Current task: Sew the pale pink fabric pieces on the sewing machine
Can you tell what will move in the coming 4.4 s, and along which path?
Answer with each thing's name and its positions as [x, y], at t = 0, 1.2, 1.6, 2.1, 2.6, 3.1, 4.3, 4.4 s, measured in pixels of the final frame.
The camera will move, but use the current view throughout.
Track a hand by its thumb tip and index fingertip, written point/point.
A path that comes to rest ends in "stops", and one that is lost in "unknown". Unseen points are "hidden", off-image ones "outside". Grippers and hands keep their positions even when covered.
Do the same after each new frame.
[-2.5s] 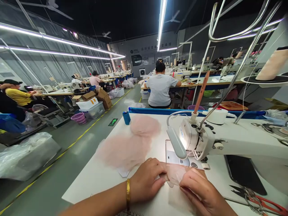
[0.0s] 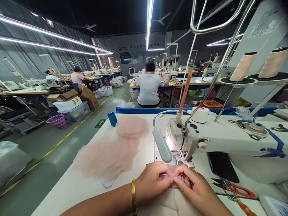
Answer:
sheer pale pink fabric piece: [173, 183] [172, 191] [171, 186] [173, 182] [173, 178] [174, 177] [173, 169] [172, 169]
left hand: [173, 181]/[169, 183] [172, 187]/[173, 180] [172, 180]/[168, 181] [169, 174]/[168, 181] [170, 178]/[168, 176] [172, 178]/[167, 173] [164, 171]/[165, 174] [165, 169]/[166, 173]
right hand: [174, 176]/[176, 183] [176, 179]/[179, 189] [176, 176]/[180, 186] [175, 170]/[175, 173] [177, 171]/[171, 165] [177, 170]/[172, 163] [181, 170]/[177, 171] [181, 170]/[177, 171]

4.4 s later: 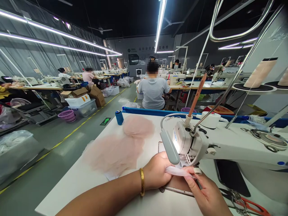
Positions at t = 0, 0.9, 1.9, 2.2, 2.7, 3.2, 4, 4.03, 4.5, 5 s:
sheer pale pink fabric piece: [177, 172] [178, 181] [177, 169] [176, 176] [175, 176] [175, 175] [174, 169] [175, 169] [172, 161] [178, 180]
left hand: [169, 171]/[170, 175] [173, 193]/[164, 193] [173, 167]/[178, 171] [170, 177]/[171, 180] [169, 179]/[168, 182] [169, 177]/[166, 180] [168, 170]/[167, 170] [169, 172]/[168, 171] [170, 153]/[164, 157] [175, 194]/[169, 188]
right hand: [186, 174]/[182, 175] [184, 189]/[184, 197] [183, 171]/[177, 168] [184, 181]/[179, 181] [187, 182]/[177, 178] [188, 181]/[177, 174] [185, 175]/[177, 165] [185, 175]/[177, 165] [187, 168]/[181, 166] [192, 183]/[181, 182]

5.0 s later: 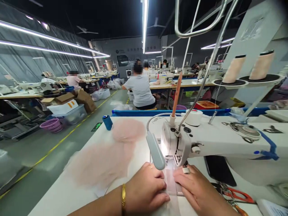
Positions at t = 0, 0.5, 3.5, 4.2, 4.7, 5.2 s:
sheer pale pink fabric piece: [171, 183] [171, 183] hidden hidden [169, 173] [171, 178]
left hand: [168, 199]/[162, 193] [166, 193]/[165, 194] unknown

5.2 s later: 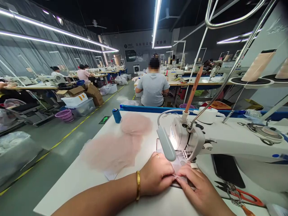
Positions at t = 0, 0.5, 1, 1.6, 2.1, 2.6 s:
sheer pale pink fabric piece: [176, 172] [176, 172] [175, 165] [173, 170] [171, 166] [169, 162]
left hand: [174, 178]/[170, 180] [171, 183]/[168, 187] [170, 168]/[171, 172] [167, 176]/[165, 180] [167, 166]/[165, 169] [165, 163]/[165, 157]
right hand: [181, 177]/[179, 182] [181, 181]/[181, 189] [179, 172]/[174, 174] [181, 177]/[176, 180] [180, 170]/[172, 165] [178, 169]/[172, 159]

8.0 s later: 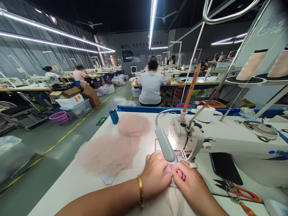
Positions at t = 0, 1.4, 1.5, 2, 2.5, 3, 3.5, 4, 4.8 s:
sheer pale pink fabric piece: [171, 177] [173, 174] [173, 175] [171, 170] [172, 171] [172, 171] [172, 169] [171, 166] [166, 170]
left hand: [168, 173]/[165, 174] [171, 174]/[169, 171] [177, 190]/[169, 172] [163, 174]/[168, 172] [166, 173]/[169, 177] [165, 173]/[164, 175] [166, 173]/[166, 177] [167, 166]/[164, 170] unknown
right hand: [175, 170]/[178, 179] [182, 169]/[172, 163] [183, 172]/[173, 164] [179, 174]/[174, 176] [179, 173]/[175, 174] [183, 173]/[174, 173] [185, 175]/[173, 172] [184, 171]/[172, 165] [183, 173]/[175, 168]

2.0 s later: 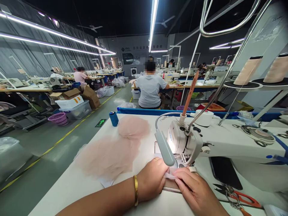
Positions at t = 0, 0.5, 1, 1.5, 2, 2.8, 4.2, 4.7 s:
sheer pale pink fabric piece: [171, 175] [172, 176] [172, 175] [172, 173] [170, 169] [166, 174] [171, 175] [170, 168]
left hand: [162, 178]/[168, 176] [166, 177]/[168, 181] [165, 177]/[164, 180] [166, 177]/[166, 182] [167, 170]/[164, 174] unknown
right hand: [179, 178]/[174, 180] [179, 177]/[175, 179] [183, 178]/[174, 177] [185, 179]/[173, 177] [184, 175]/[172, 169] [183, 178]/[175, 172] [186, 180]/[173, 173] [184, 175]/[172, 167]

